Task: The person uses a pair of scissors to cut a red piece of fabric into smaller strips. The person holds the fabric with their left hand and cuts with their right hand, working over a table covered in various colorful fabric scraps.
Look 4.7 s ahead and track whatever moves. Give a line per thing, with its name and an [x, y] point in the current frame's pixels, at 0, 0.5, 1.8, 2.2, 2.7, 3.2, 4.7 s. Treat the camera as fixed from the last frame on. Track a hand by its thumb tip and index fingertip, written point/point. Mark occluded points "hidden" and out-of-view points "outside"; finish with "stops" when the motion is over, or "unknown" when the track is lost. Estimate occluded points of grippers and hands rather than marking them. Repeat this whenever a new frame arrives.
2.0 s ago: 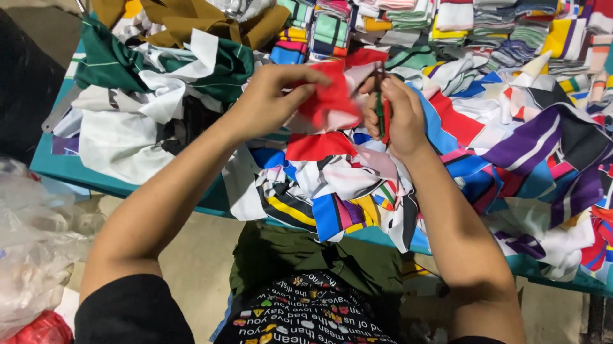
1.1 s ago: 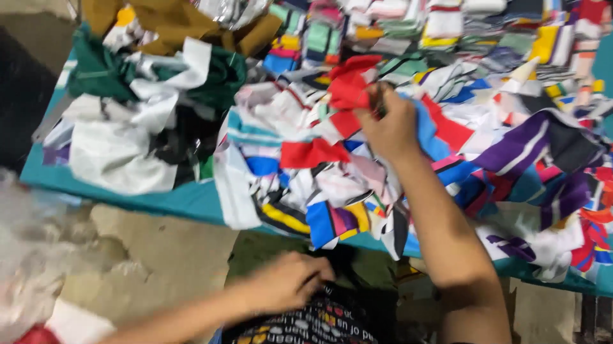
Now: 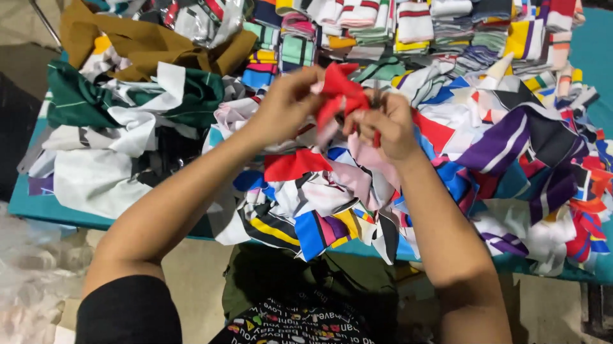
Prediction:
red fabric piece: [339, 94] [346, 94] [331, 100] stops
small red and green scissors: [375, 115] [393, 92] [368, 102] [367, 95] [340, 105] [346, 114] [334, 136]
left hand: [330, 96]/[337, 89] [359, 111]/[343, 132] [325, 93]/[321, 59] [312, 88]/[328, 79] [309, 91]/[332, 75] [321, 96]/[345, 93] [324, 90]/[334, 75]
right hand: [353, 112]/[356, 111] [372, 85]/[374, 82] [342, 105]/[345, 99] [361, 93]/[357, 80] [336, 113]/[330, 109] [344, 102]/[332, 100] [333, 115]/[321, 125]

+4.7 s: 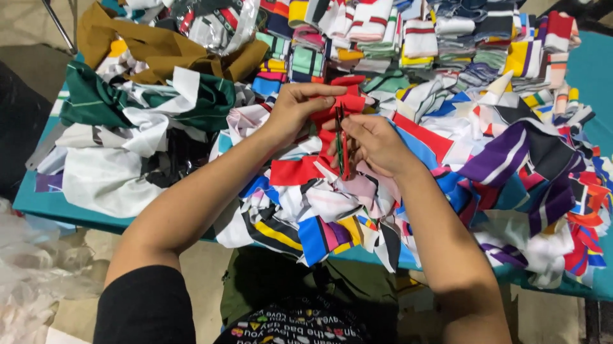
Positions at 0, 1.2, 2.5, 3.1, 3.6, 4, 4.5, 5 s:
red fabric piece: [335, 107] [351, 96] [346, 114] [341, 117] [350, 116] [350, 114] stops
small red and green scissors: [341, 141] [424, 4] [370, 134] [362, 141] [365, 140] [364, 138] [366, 137] [377, 144]
left hand: [333, 98]/[342, 84] [406, 161]/[418, 153] [344, 101]/[355, 75] [328, 104]/[355, 93] [356, 86]/[371, 78] [351, 98]/[363, 80] [359, 109]/[366, 80] [356, 109]/[364, 78]
right hand: [341, 122]/[329, 131] outside [373, 113]/[356, 113] [365, 122]/[347, 126] [366, 125]/[349, 131] [365, 122]/[346, 125] [365, 119]/[358, 132] [376, 132]/[360, 137]

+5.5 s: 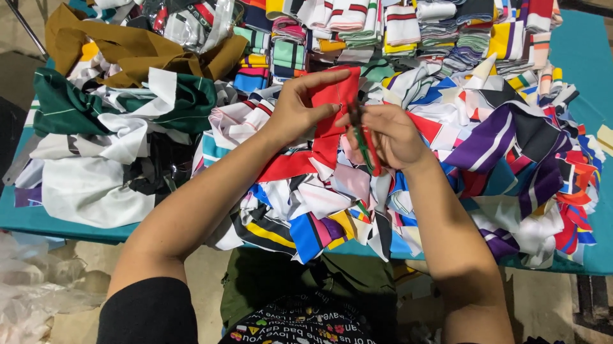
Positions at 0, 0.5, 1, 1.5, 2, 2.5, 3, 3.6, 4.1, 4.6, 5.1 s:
small red and green scissors: [363, 139] [355, 134] [355, 133] [355, 132] [355, 132] [352, 131] [351, 133] [355, 134] [360, 126] [347, 137] [372, 157]
left hand: [336, 103]/[347, 67] [333, 102]/[345, 66] [332, 93]/[342, 72] [334, 95]/[343, 72] [336, 100]/[340, 66] [340, 108]/[344, 68] [340, 107]/[344, 68] [349, 88]/[362, 85] [325, 73]/[332, 50] [332, 90]/[347, 70] [323, 90]/[339, 85]
right hand: [363, 116]/[343, 121] [351, 115]/[349, 133] [350, 115]/[331, 128] [350, 112]/[331, 123] [350, 113]/[330, 126] [347, 112]/[344, 128] [349, 113]/[343, 129] [354, 111]/[339, 123] [366, 108]/[346, 116] [349, 119]/[338, 128] [365, 145]/[358, 150]

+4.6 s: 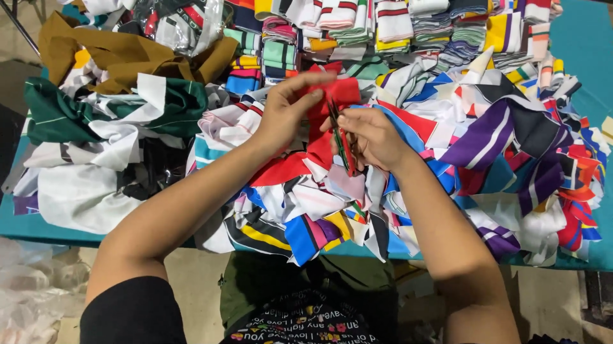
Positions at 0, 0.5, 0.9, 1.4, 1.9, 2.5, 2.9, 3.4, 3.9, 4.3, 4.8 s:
small red and green scissors: [340, 137] [365, 157] [353, 106] [338, 99] [339, 122] [354, 124] [329, 132] [334, 133] [337, 134] [337, 134] [342, 132]
left hand: [322, 89]/[336, 69] [314, 90]/[330, 84] [324, 101]/[337, 88] [313, 91]/[330, 85] [322, 98]/[337, 98] [305, 91]/[320, 83] [318, 84]/[322, 66] [325, 96]/[329, 72] [328, 104]/[331, 74] [329, 106]/[338, 67] [334, 105]/[346, 67]
right hand: [341, 118]/[331, 128] [357, 145]/[351, 149] [355, 113]/[362, 112] [337, 86]/[326, 82] [332, 129]/[328, 113] [357, 104]/[346, 96] [332, 114]/[314, 121] [336, 114]/[322, 118] [337, 106]/[325, 124] [336, 110]/[331, 122] [342, 112]/[330, 119]

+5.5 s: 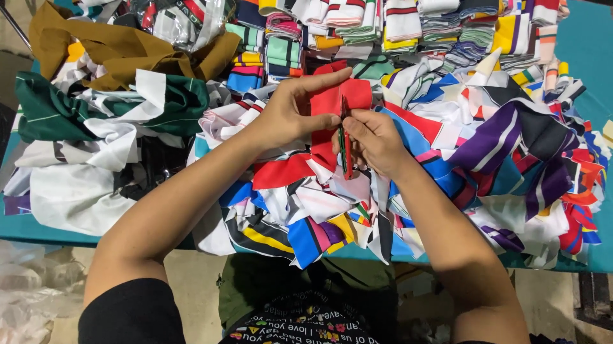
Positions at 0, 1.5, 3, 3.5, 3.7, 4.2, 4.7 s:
red fabric piece: [336, 107] [337, 107] [323, 106] [321, 107] [316, 104] [313, 106] [318, 108]
small red and green scissors: [345, 137] [345, 137] [334, 135] [331, 139] [329, 136] [330, 124] [331, 121]
left hand: [339, 118]/[352, 64] [340, 121]/[350, 69] [325, 116]/[338, 68] [316, 115]/[328, 79] [319, 118]/[328, 77] [319, 114]/[317, 66] [319, 121]/[317, 67]
right hand: [345, 117]/[334, 126] [344, 121]/[337, 134] [330, 113]/[330, 133] [325, 120]/[329, 140] [322, 117]/[316, 133] [333, 114]/[319, 108] [334, 111]/[325, 136]

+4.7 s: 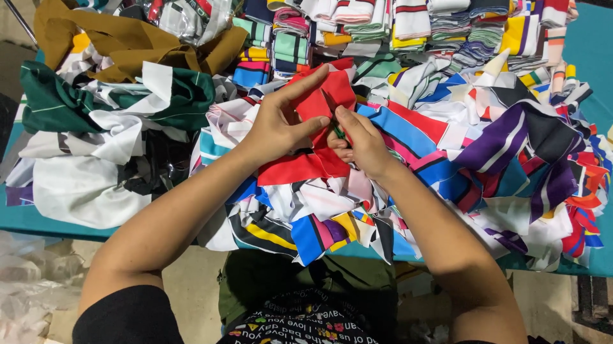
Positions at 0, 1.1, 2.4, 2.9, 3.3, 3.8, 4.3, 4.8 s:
left hand: [325, 118]/[325, 63] [328, 121]/[324, 66] [327, 120]/[321, 62] [328, 122]/[323, 63] [327, 121]/[322, 62] [324, 101]/[326, 64] [336, 105]/[334, 57] [331, 107]/[325, 56]

